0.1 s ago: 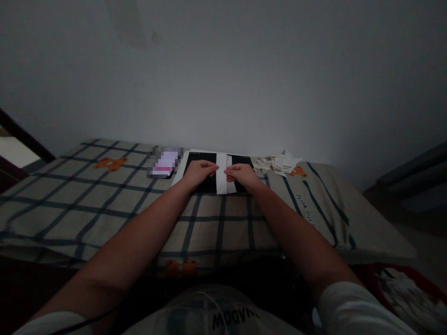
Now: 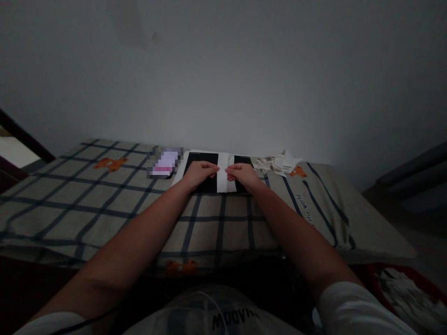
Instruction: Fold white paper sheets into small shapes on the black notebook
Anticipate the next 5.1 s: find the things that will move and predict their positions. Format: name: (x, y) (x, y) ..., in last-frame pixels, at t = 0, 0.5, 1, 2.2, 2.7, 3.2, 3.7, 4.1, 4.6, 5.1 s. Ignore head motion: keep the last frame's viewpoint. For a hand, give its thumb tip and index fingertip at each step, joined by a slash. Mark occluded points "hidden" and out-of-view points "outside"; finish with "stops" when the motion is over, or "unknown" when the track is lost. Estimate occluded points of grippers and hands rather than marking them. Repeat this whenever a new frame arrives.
white folded paper sheet: (223, 172) (224, 167) (222, 163) (222, 162) (225, 169) (224, 166) (226, 160) (221, 161) (222, 163) (220, 169)
left hand: (220, 169)/(219, 170) (220, 169)/(219, 170) (219, 169)/(218, 170) (220, 169)/(218, 171) (221, 172)/(220, 174) (220, 168)/(218, 167) (222, 164)/(222, 168) (217, 165)/(216, 167) (216, 166)/(206, 152) (218, 162)/(219, 163)
right hand: (225, 171)/(226, 171) (226, 171)/(226, 171) (225, 173)/(225, 173) (226, 172)/(226, 171) (227, 169)/(227, 169) (225, 168)/(226, 169) (223, 170)/(217, 168) (229, 166)/(227, 158) (233, 161)/(232, 161) (223, 168)/(222, 169)

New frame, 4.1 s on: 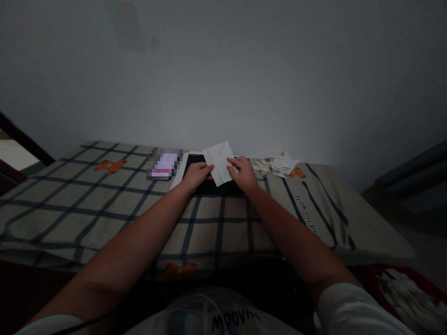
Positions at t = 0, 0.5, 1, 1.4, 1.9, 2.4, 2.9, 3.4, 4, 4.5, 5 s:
white folded paper sheet: (220, 163) (221, 164) (219, 171) (218, 171) (219, 173) (218, 173) (217, 175) (219, 179) stops
left hand: (216, 166)/(216, 169) (215, 168)/(205, 154) (217, 163)/(218, 165) (219, 166)/(217, 165) (220, 168)/(217, 169) stops
right hand: (229, 167)/(226, 160) (232, 162)/(231, 162) (222, 170)/(221, 171) (221, 173)/(223, 174) (221, 174)/(222, 176) stops

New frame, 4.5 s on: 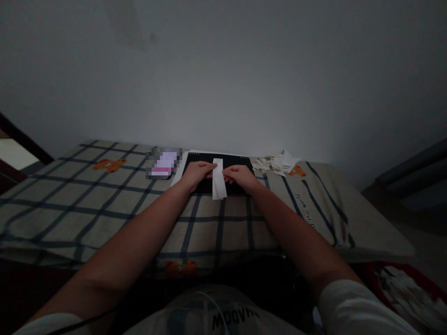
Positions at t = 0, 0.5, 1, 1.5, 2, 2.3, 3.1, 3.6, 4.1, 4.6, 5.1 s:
white folded paper sheet: (219, 179) (219, 180) (219, 181) (220, 174) (222, 169) (220, 168) (220, 162) stops

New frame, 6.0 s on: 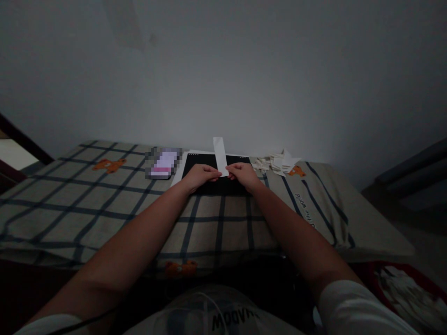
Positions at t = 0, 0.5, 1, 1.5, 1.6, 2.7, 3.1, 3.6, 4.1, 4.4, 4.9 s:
white folded paper sheet: (221, 156) (222, 153) (218, 159) (219, 164) (219, 165) (220, 175) (219, 177) (217, 181) (221, 174) (221, 170) (221, 168)
left hand: (223, 174)/(220, 175) (223, 174)/(219, 174) (218, 166)/(217, 167) (218, 167)/(217, 168) (219, 168)/(217, 169) (218, 167)/(217, 169) (217, 166)/(215, 168) (214, 162)/(213, 164) (220, 168)/(217, 169) (219, 165)/(216, 167) (218, 166)/(216, 165)

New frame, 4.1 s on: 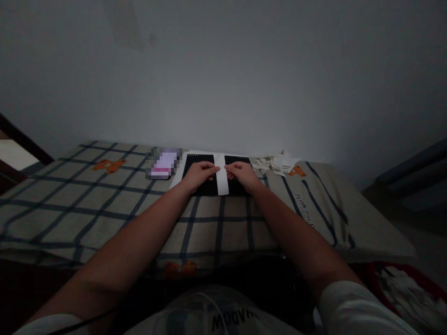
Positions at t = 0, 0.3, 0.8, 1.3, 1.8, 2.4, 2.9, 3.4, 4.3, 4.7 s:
white folded paper sheet: (221, 174) (221, 170) (221, 169) (220, 165) (222, 152) (220, 160) (221, 166) (221, 167) (222, 173) (220, 172)
left hand: (220, 168)/(217, 169) (218, 165)/(216, 167) (218, 167)/(216, 165) (217, 165)/(214, 168) (214, 160)/(214, 162) (217, 162)/(212, 166) (219, 169)/(215, 161) stops

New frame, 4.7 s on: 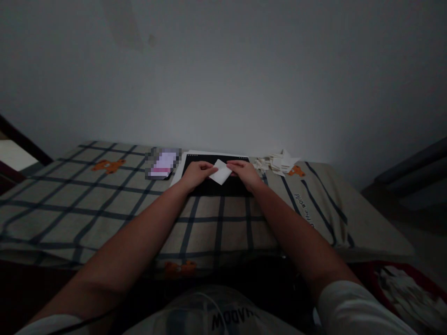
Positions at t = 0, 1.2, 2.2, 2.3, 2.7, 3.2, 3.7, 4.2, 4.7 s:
white folded paper sheet: (220, 172) (219, 166) (216, 160) (216, 159) (218, 160) (218, 160) (219, 162) (218, 169) (218, 177)
left hand: (219, 169)/(216, 170) (217, 165)/(213, 167) (214, 165)/(210, 166) (214, 164)/(209, 166) (216, 165)/(211, 166) (216, 165)/(211, 166) (217, 167)/(212, 168) (216, 171)/(220, 161) (219, 173)/(218, 170)

